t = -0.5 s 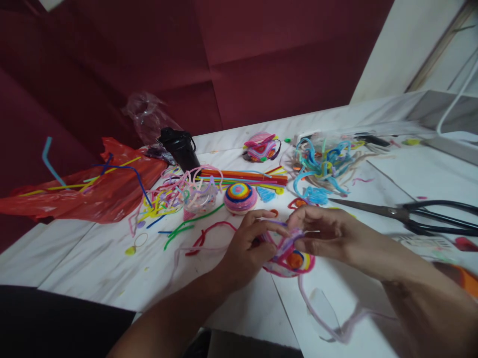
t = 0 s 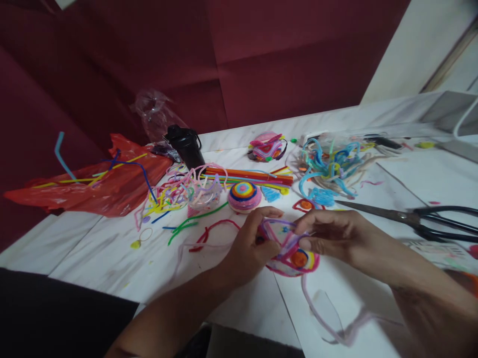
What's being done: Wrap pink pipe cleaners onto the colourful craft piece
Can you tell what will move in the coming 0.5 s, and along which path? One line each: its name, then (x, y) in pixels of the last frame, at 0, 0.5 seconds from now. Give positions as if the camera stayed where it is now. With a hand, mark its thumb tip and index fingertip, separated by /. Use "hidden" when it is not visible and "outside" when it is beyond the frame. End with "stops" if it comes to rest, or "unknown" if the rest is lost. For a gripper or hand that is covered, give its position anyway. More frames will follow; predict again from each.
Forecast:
right hand: (297, 251)/(298, 240) (295, 241)/(296, 235)

